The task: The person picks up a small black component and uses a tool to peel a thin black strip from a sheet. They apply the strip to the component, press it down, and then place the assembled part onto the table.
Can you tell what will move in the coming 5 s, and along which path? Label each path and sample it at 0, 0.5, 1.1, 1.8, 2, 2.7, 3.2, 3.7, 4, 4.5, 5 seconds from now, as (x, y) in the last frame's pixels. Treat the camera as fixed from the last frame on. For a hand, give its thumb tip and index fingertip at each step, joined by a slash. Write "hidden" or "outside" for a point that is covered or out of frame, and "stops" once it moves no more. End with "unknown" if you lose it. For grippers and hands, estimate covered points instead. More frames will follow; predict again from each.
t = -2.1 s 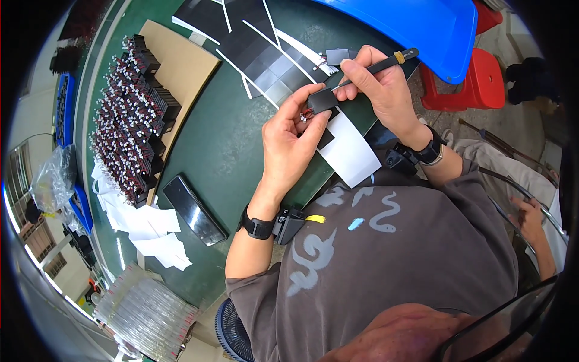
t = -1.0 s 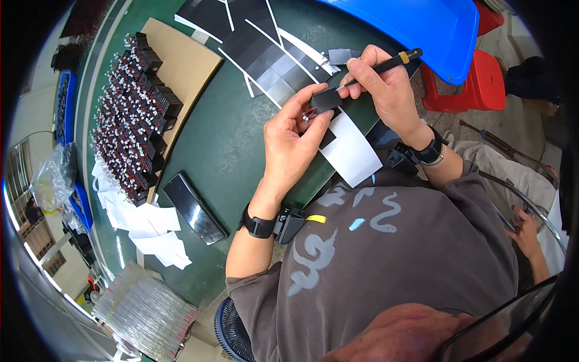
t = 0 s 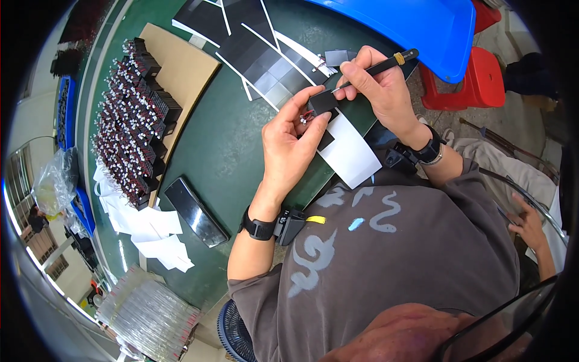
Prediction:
black tweezers with yellow band: (379, 68) (377, 68) (379, 67) (382, 65) (382, 66) (361, 137) (377, 117) (438, 83) (365, 110) (338, 123) (347, 127)
small black wired component: (323, 101) (322, 102) (322, 103) (322, 102) (323, 102) (314, 102) (328, 99) (335, 57) stops
small black wired component: hidden hidden hidden hidden hidden hidden hidden (313, 107) (294, 112) (284, 116) (286, 116)
left hand: (326, 117)/(319, 90) (325, 117)/(317, 90) (327, 119)/(318, 91) (329, 116)/(321, 88) (329, 116)/(321, 88) (324, 116)/(309, 89) (324, 119)/(313, 92) (325, 119)/(302, 86) (302, 124)/(292, 99) (293, 126)/(282, 103) (293, 127)/(283, 103)

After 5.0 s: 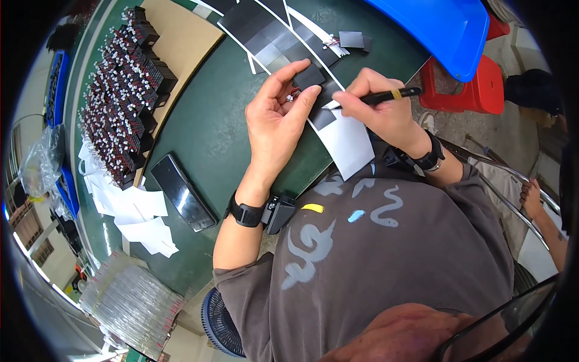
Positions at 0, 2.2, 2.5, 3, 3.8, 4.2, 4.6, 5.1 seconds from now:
black tweezers with yellow band: (377, 98) (378, 38) (382, 35) (396, 31) (404, 22) (497, 135) (551, 138) (469, 40)
small black wired component: (308, 78) (312, 82) (312, 81) (309, 82) (310, 73) (274, 103) (318, 84) (367, 34)
thin black adhesive strip: (324, 118) (312, 74) (315, 71) (322, 68) (320, 59) hidden hidden hidden
left hand: (315, 91)/(307, 64) (317, 87)/(308, 58) (321, 84)/(312, 55) (331, 77)/(323, 46) (332, 66)/(323, 38) (439, 87)/(419, 44) (502, 113)/(496, 76) (353, 48)/(338, 18)
right hand: (338, 96)/(352, 103) (344, 28)/(351, 47) (347, 24)/(356, 44) (359, 20)/(368, 40) (378, 4)/(377, 26) (491, 137)/(493, 111) (553, 143)/(553, 127) (443, 31)/(455, 26)

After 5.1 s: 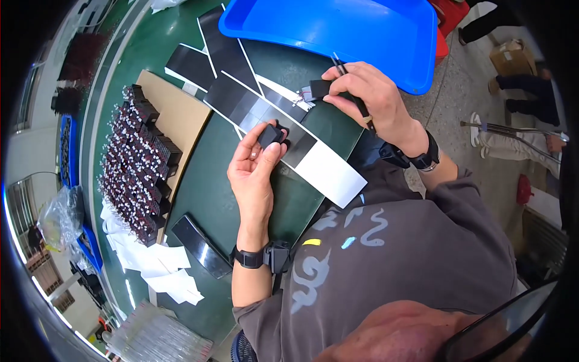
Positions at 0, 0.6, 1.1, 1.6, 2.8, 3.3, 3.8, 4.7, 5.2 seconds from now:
black tweezers with yellow band: (356, 94) (345, 171) (324, 134) (321, 139) (342, 149) (315, 119) stops
small black wired component: (320, 89) (307, 96) stops
small black wired component: (270, 137) (277, 140) (278, 153) (281, 150) stops
thin black adhesive strip: hidden hidden (295, 166) (295, 166) (299, 180) (279, 153) stops
white backing sheet with black strips: (289, 139) (291, 147) (287, 154) stops
left hand: (273, 147)/(262, 123) (276, 147)/(267, 127) (285, 162)/(275, 141) (286, 159)/(277, 140) (288, 161)/(278, 141) (287, 162)/(277, 141) (288, 162)/(278, 141) (289, 159)/(274, 136) (290, 159)/(280, 138)
right hand: (334, 99)/(338, 92) (335, 191)/(331, 173) (303, 153)/(308, 149) (299, 150)/(310, 148) (309, 175)/(318, 172) (290, 126)/(300, 131) (290, 127)/(297, 133) unknown

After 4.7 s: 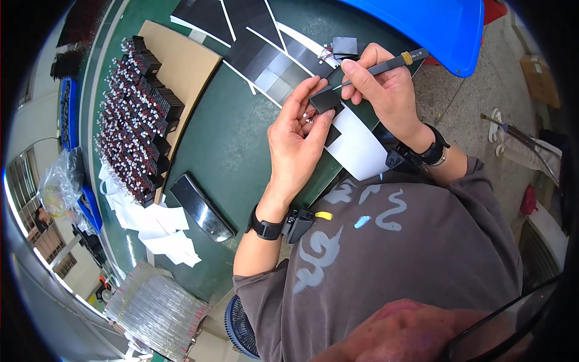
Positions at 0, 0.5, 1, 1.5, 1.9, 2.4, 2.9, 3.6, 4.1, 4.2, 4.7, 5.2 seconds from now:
thin black adhesive strip: (325, 101) (327, 100) (333, 97) (330, 99) (330, 103) (332, 106) (320, 105) (326, 101) (335, 97) (336, 97) (333, 98) hidden
left hand: (331, 113)/(314, 79) (332, 113)/(322, 83) (337, 111)/(328, 81) (334, 113)/(325, 84) (331, 117)/(321, 88) (324, 120)/(315, 90) (326, 118)/(317, 90) (330, 114)/(322, 85) (336, 111)/(328, 80) (336, 110)/(329, 79) unknown

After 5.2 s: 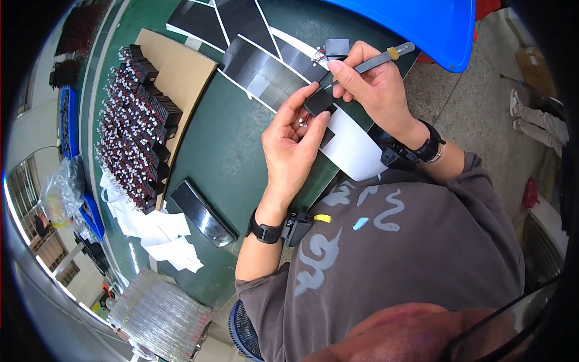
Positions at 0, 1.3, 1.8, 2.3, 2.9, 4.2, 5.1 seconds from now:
black tweezers with yellow band: hidden (368, 71) (363, 76) (346, 136) (356, 99) (374, 63) (351, 117)
small black wired component: (318, 101) (316, 105) (317, 106) (314, 105) (312, 105) (337, 51) (332, 53)
small black wired component: hidden hidden hidden hidden hidden (302, 102) (276, 125)
left hand: (325, 116)/(313, 87) (318, 121)/(302, 90) (314, 124)/(303, 96) (305, 123)/(297, 93) (302, 122)/(282, 81) (305, 118)/(296, 86) (279, 131)/(273, 107)

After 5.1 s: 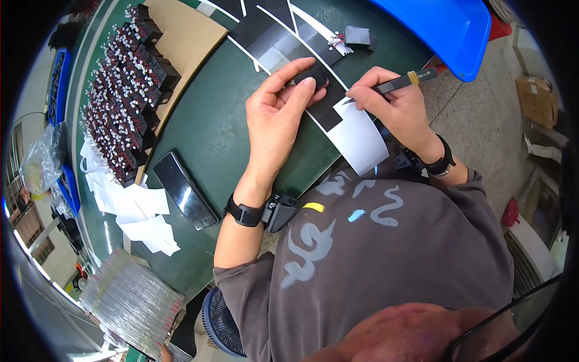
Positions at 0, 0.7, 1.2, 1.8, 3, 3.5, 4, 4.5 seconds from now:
black tweezers with yellow band: (393, 85) (373, 95) (394, 113) (391, 44) (388, 44) (390, 42) stops
small black wired component: (310, 79) (314, 82) (317, 77) (319, 70) (319, 70) (321, 69) (320, 70) (324, 66)
thin black adhesive strip: (328, 119) (328, 119) (335, 119) (320, 77) stops
left hand: (314, 84)/(309, 60) (315, 85)/(316, 68) (317, 80)/(319, 63) (323, 86)/(318, 55) (317, 83)/(319, 52) (320, 82)/(321, 51) (318, 83)/(319, 51) (324, 81)/(325, 49)
right hand: (352, 96)/(355, 96) (340, 104)/(353, 104) (351, 111)/(365, 111) (357, 36)/(365, 49) (351, 39)/(360, 48) stops

